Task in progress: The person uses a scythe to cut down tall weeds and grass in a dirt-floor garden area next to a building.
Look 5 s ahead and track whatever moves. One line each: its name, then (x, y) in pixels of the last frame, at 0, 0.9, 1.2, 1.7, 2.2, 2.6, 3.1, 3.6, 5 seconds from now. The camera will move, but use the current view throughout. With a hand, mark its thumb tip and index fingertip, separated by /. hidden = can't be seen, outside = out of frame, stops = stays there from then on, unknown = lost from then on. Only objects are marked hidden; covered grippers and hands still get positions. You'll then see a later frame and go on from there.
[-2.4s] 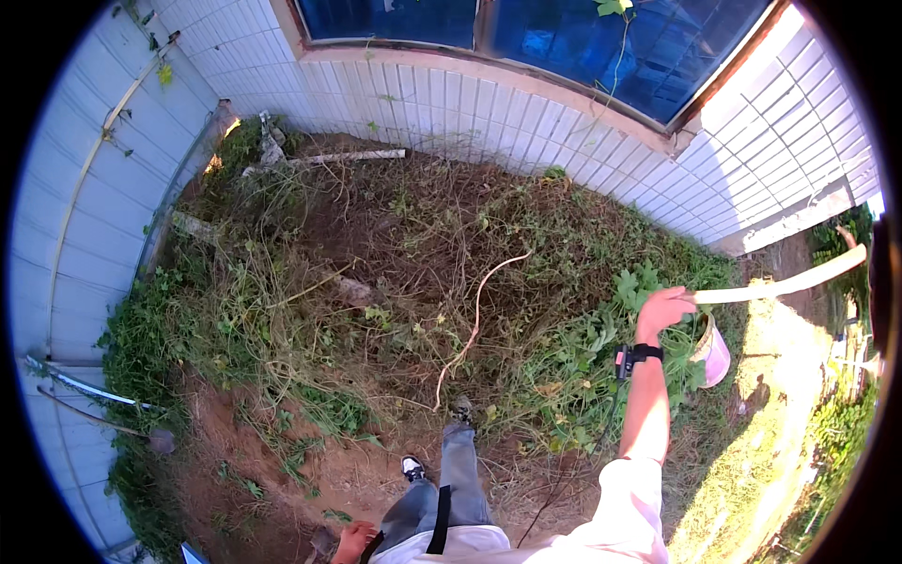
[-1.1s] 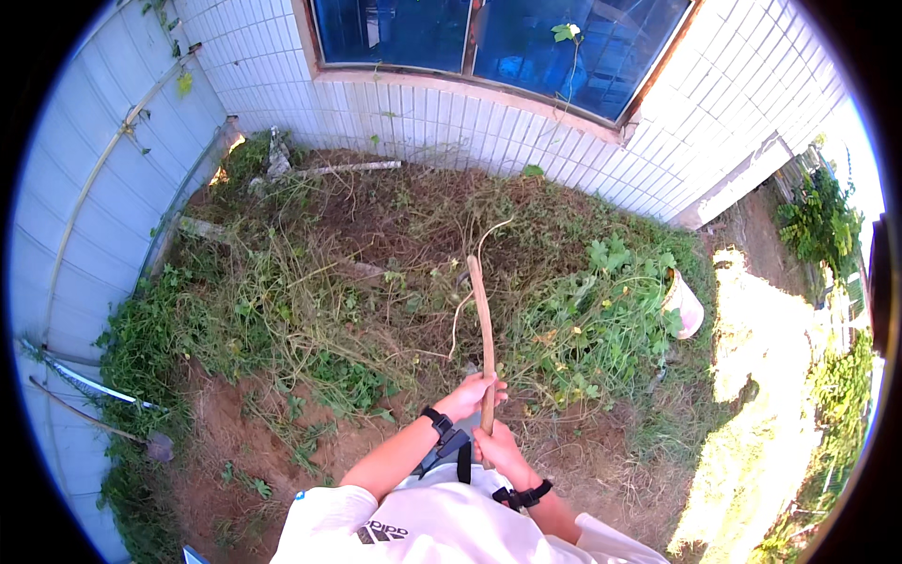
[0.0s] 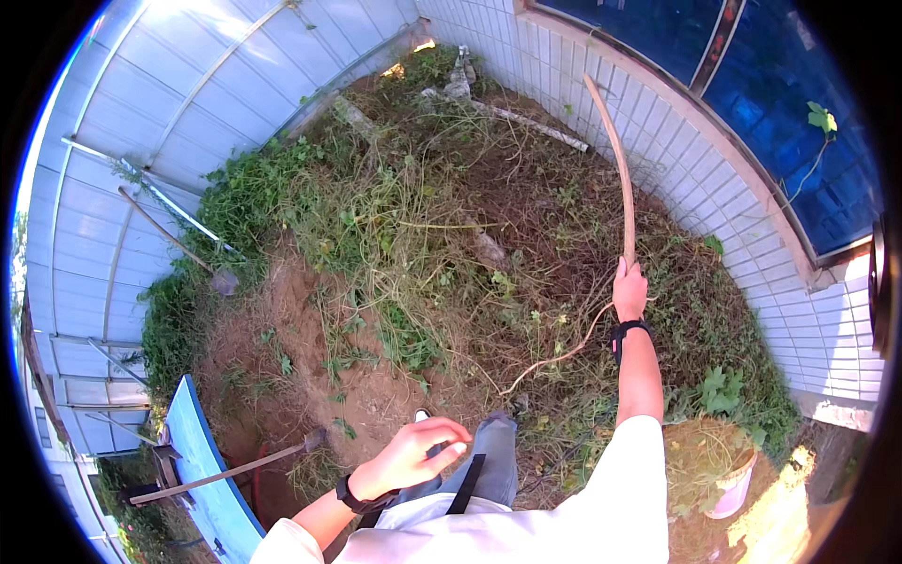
curved wooden stick: (624, 183) (603, 450) (559, 504) (643, 507) (596, 389) (553, 462) (502, 496) (622, 467) (553, 515)
left hand: (458, 447)/(460, 446) outside outside (364, 450)/(371, 450) (382, 450)/(387, 448) (368, 461)/(372, 460) (353, 449)/(358, 452) (350, 464)/(356, 464) (382, 453)/(386, 455)
right hand: (623, 264)/(630, 275) (580, 489)/(565, 506) (517, 545)/(512, 556) (575, 547)/(555, 553) (575, 418)/(559, 437) (514, 507)/(502, 522) (461, 543)/(460, 551) (574, 512)/(553, 523) outside

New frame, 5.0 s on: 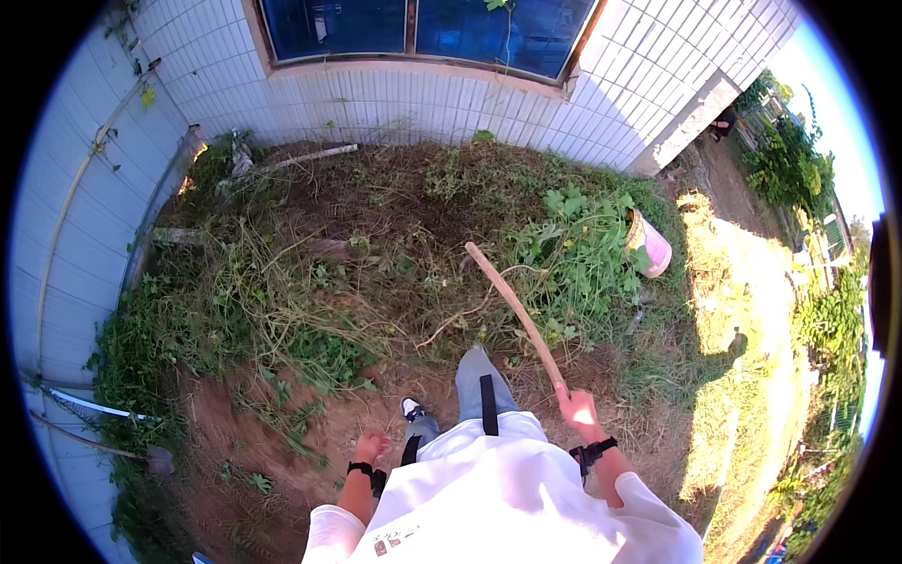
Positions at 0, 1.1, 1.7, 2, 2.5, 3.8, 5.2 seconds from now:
curved wooden stick: (524, 316) (546, 309) (563, 342) (567, 338) (548, 320) (564, 316) (536, 254)
left hand: (379, 435)/(384, 436) (424, 442)/(424, 445) (442, 420)/(442, 421) (435, 415)/(437, 415) (443, 451)/(440, 453) (449, 435)/(452, 435) (500, 492)/(504, 493)
right hand: (556, 382)/(565, 401) (563, 346)/(571, 367) (581, 396)/(588, 410) (580, 389)/(586, 403) (564, 369)/(570, 385) (590, 352)/(599, 369) (552, 283)/(556, 287)

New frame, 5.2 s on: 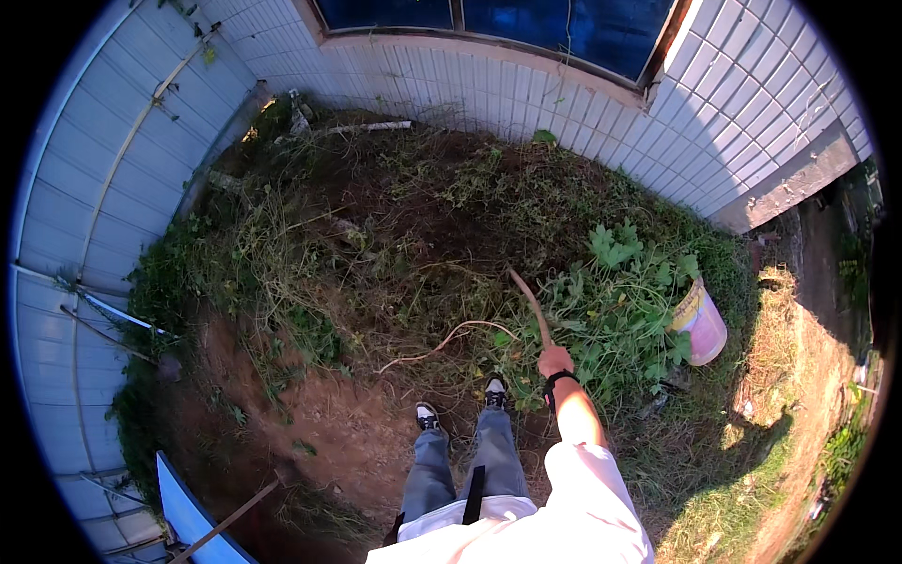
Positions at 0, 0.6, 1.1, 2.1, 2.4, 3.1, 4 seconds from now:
curved wooden stick: (536, 307) (595, 406) (606, 398) (612, 277) (585, 201) (566, 311) (371, 339)
left hand: (391, 529)/(397, 531) (575, 488)/(575, 480) (568, 562)/(584, 547) (453, 445)/(459, 438) (386, 499)/(388, 502) (357, 422)/(361, 426) (410, 353)/(415, 336)
right hand: (540, 349)/(547, 353) (588, 491)/(593, 502) (593, 456)/(587, 474) (602, 320)/(594, 340) (570, 281)/(577, 293) (537, 377)/(536, 390) (440, 455)/(459, 449)

